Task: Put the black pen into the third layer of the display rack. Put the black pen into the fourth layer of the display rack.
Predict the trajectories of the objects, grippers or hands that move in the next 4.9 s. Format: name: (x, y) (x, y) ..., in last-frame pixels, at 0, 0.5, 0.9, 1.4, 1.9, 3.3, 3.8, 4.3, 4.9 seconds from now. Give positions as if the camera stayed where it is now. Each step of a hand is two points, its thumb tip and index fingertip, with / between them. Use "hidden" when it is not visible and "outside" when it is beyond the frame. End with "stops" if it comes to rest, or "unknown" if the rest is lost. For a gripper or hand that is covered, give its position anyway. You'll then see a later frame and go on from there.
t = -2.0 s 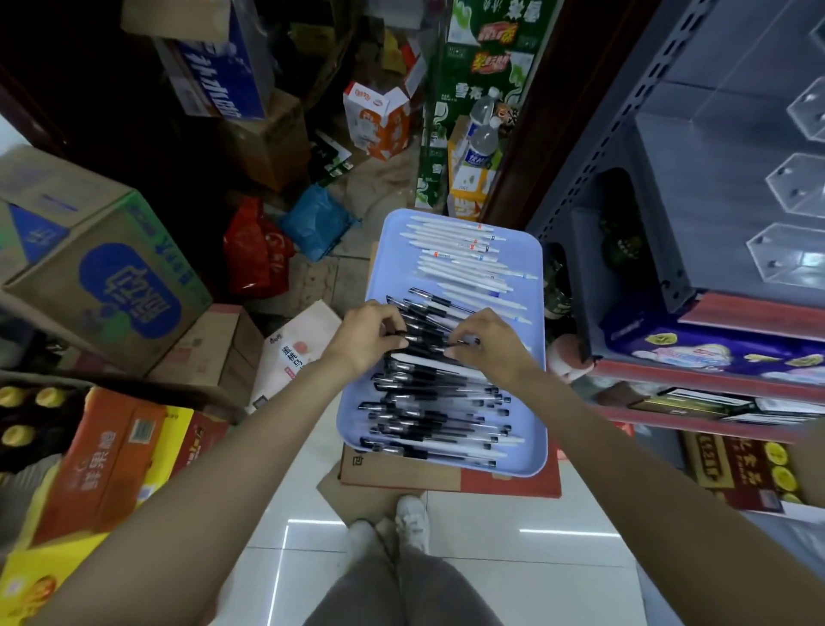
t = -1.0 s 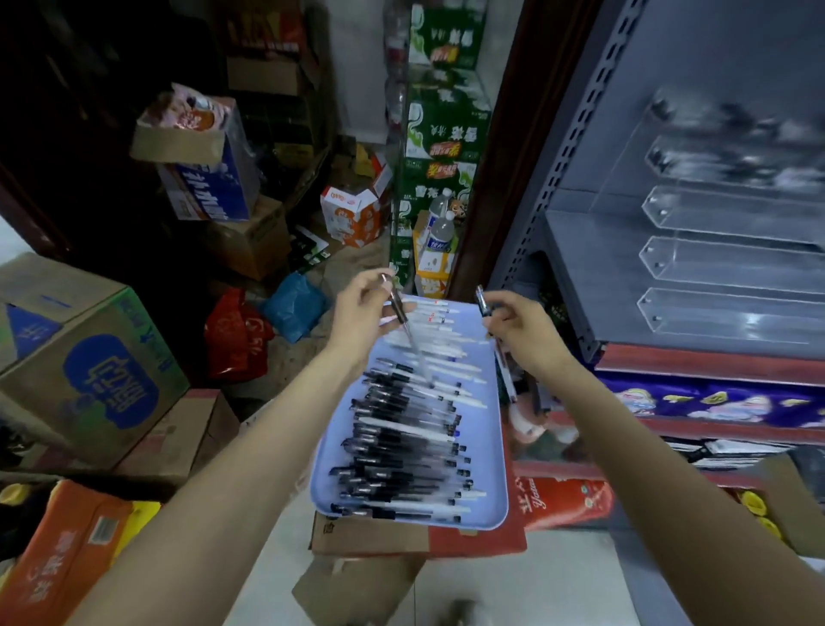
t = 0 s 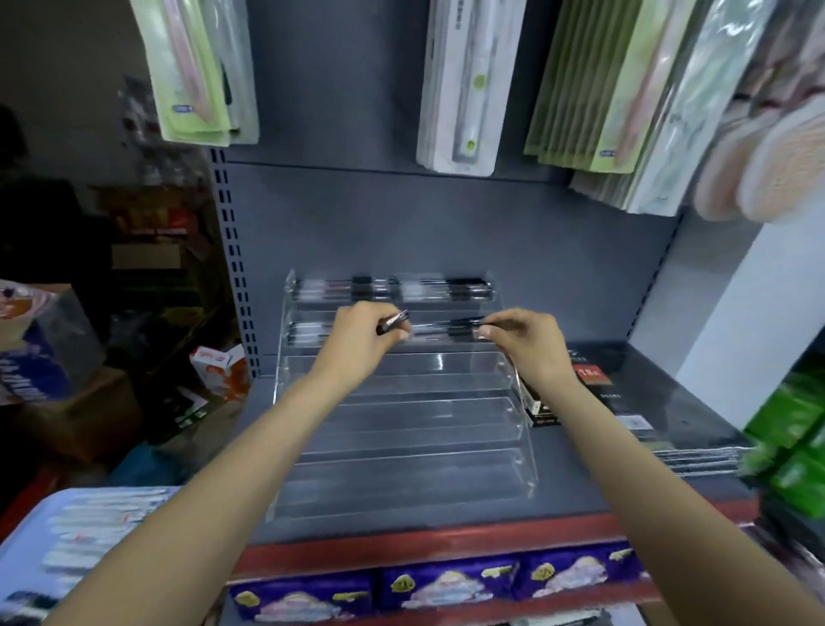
black capped gel pen: (451, 328) (455, 318) (466, 317) (466, 317) hidden hidden hidden hidden hidden
black capped gel pen: (388, 324) (410, 310) (420, 305) (467, 295) (457, 320) hidden hidden hidden hidden
black capped gel pen: hidden hidden hidden hidden hidden hidden hidden (46, 600) (35, 574)
black capped gel pen: hidden hidden hidden hidden hidden hidden hidden (33, 618) (28, 578)
left hand: (406, 331)/(411, 333) (420, 316)/(424, 318) (431, 314)/(430, 318) (439, 304)/(440, 294) (423, 318)/(428, 318) outside outside outside outside
right hand: (479, 329)/(479, 326) (487, 314)/(482, 311) (500, 309)/(504, 287) (500, 293)/(499, 289) (492, 321)/(488, 319) (117, 594)/(107, 582) outside/(67, 587) (73, 606)/(76, 604) (63, 587)/(54, 600)

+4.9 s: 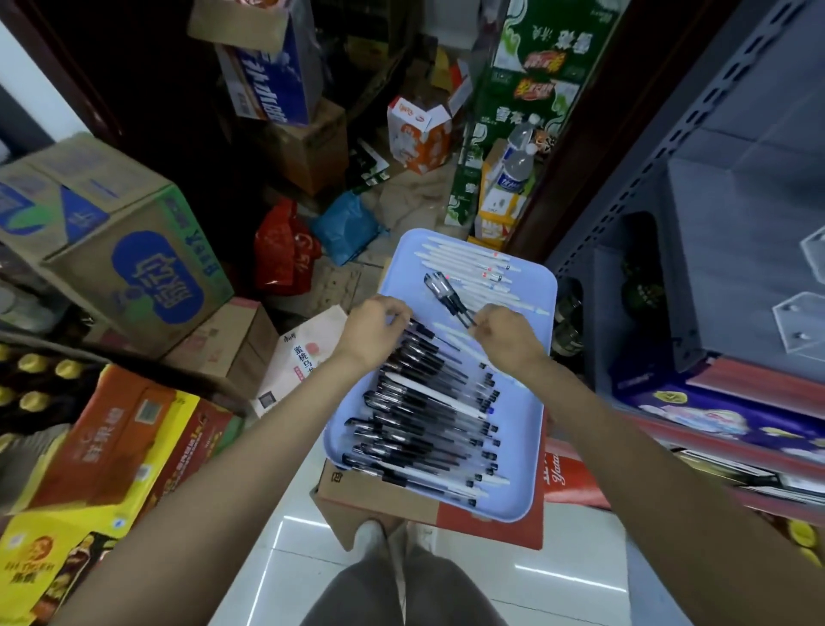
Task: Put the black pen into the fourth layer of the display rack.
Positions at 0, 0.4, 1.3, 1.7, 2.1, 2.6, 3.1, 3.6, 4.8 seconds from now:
black capped gel pen: (459, 307) (513, 265) outside outside outside outside outside outside hidden
black capped gel pen: (452, 308) (505, 253) outside outside outside outside outside outside hidden
left hand: (400, 313)/(408, 313) (523, 247)/(490, 274) outside outside outside outside outside outside outside
right hand: (474, 324)/(488, 336) (514, 285)/(514, 284) outside outside outside outside outside outside outside

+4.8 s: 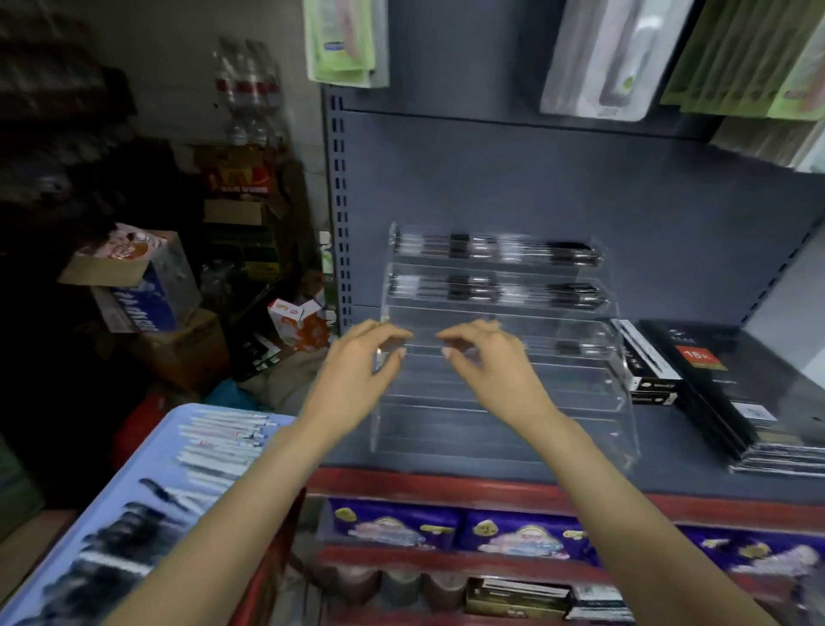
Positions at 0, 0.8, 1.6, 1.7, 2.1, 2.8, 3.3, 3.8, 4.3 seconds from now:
black capped gel pen: hidden hidden (162, 529) (151, 507) (146, 431) (544, 335) (548, 322) (526, 339) (541, 338)
black capped gel pen: hidden hidden (146, 537) (134, 510) (129, 420) (495, 326) (501, 303) (495, 321) (517, 316)
left hand: (401, 349)/(412, 336) (95, 530)/(126, 506) (87, 535)/(115, 511) (79, 520)/(100, 501) (131, 419)/(153, 428) (510, 344)/(487, 354) (502, 321)/(507, 317) (505, 322)/(482, 335) (528, 317)/(505, 327)
right hand: (445, 351)/(435, 336) (168, 530)/(173, 512) (183, 532)/(189, 538) (171, 526)/(172, 541) (137, 460)/(133, 467) (583, 337)/(584, 329) (571, 322)/(559, 314) (573, 327)/(542, 333) (559, 315)/(547, 300)

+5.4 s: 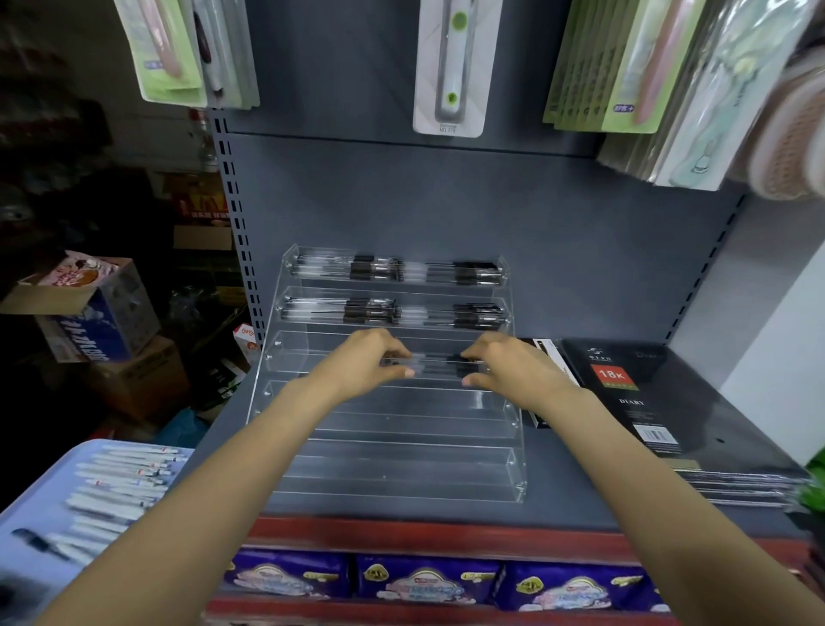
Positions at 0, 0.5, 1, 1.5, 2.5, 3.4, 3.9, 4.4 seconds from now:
black capped gel pen: hidden hidden hidden hidden (47, 573) (148, 378) (340, 311) (335, 338)
black capped gel pen: (50, 546) (50, 546) (50, 546) (50, 546) (47, 561) (152, 384) (277, 295) (270, 303)
left hand: (413, 368)/(409, 355) (402, 361)/(411, 344) (114, 433)/(135, 420) outside outside (130, 397)/(111, 420) (249, 299)/(265, 307) (248, 304)/(262, 293)
right hand: (460, 378)/(460, 348) (452, 366)/(449, 345) (164, 428)/(165, 413) (33, 572)/(54, 542) (68, 570)/(67, 572) (156, 382)/(174, 346) (394, 311)/(387, 305) (368, 330)/(366, 326)

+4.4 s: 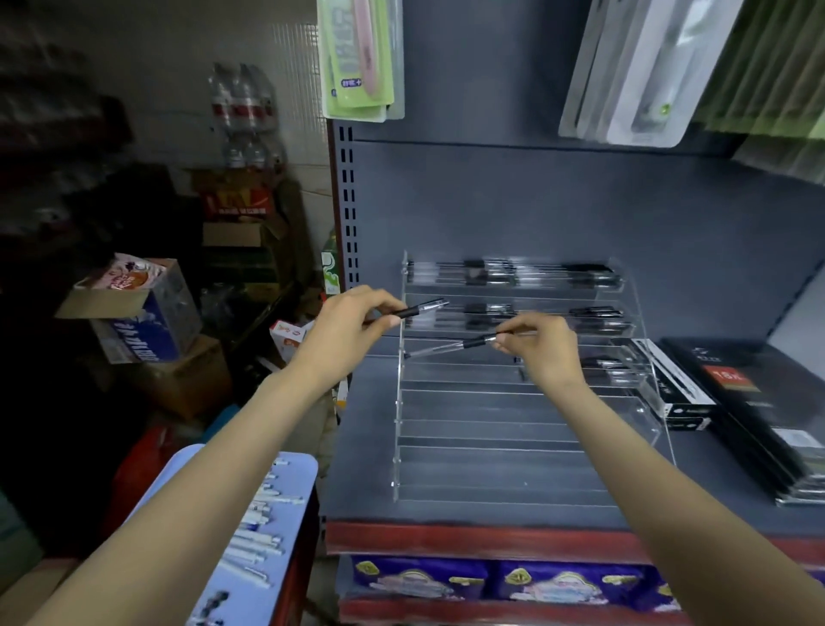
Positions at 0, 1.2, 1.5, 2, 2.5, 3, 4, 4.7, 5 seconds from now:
black capped gel pen: (406, 312) (473, 328) (469, 349) (452, 359) hidden hidden hidden hidden hidden
black capped gel pen: hidden hidden hidden hidden hidden hidden (150, 587) (130, 525) (242, 457)
black capped gel pen: hidden hidden hidden hidden hidden hidden (147, 596) (130, 511) (238, 451)
left hand: (398, 315)/(407, 304) (411, 332)/(382, 291) (410, 342)/(400, 322) (404, 346)/(395, 328) (362, 386)/(367, 372) (99, 548)/(117, 542) (109, 582)/(125, 574) (125, 503)/(117, 517) (244, 435)/(234, 447)
right hand: (500, 337)/(497, 332) (528, 327)/(524, 321) (516, 336)/(512, 333) (501, 360)/(497, 359) (433, 359)/(417, 351) (192, 517)/(187, 513) (184, 589)/(186, 573) (128, 534)/(149, 538) (231, 477)/(244, 482)

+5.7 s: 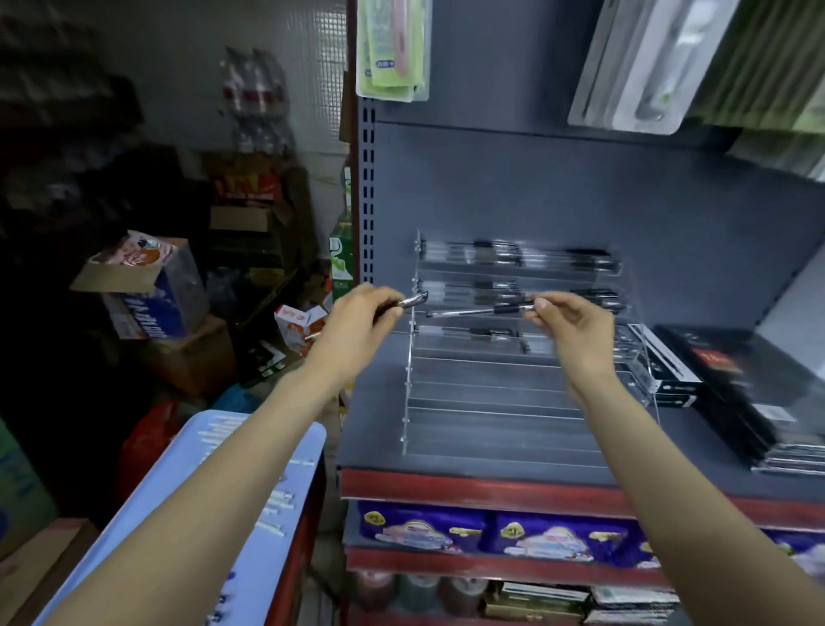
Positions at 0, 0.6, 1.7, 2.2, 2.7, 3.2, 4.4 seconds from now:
black capped gel pen: (480, 311) (467, 329) hidden hidden hidden hidden hidden
black capped gel pen: (397, 305) (419, 305) (471, 328) (463, 333) hidden hidden hidden
left hand: (398, 306)/(404, 297) (417, 306)/(431, 294) (417, 329)/(402, 307) (417, 330)/(410, 313) (346, 366)/(351, 357) (103, 541)/(128, 524) (132, 537)/(142, 531)
right hand: (538, 305)/(532, 297) (508, 328)/(507, 327) (517, 317)/(511, 315) (493, 341)/(496, 340) (382, 363)/(374, 356) (182, 548)/(190, 526) (209, 548)/(215, 541)

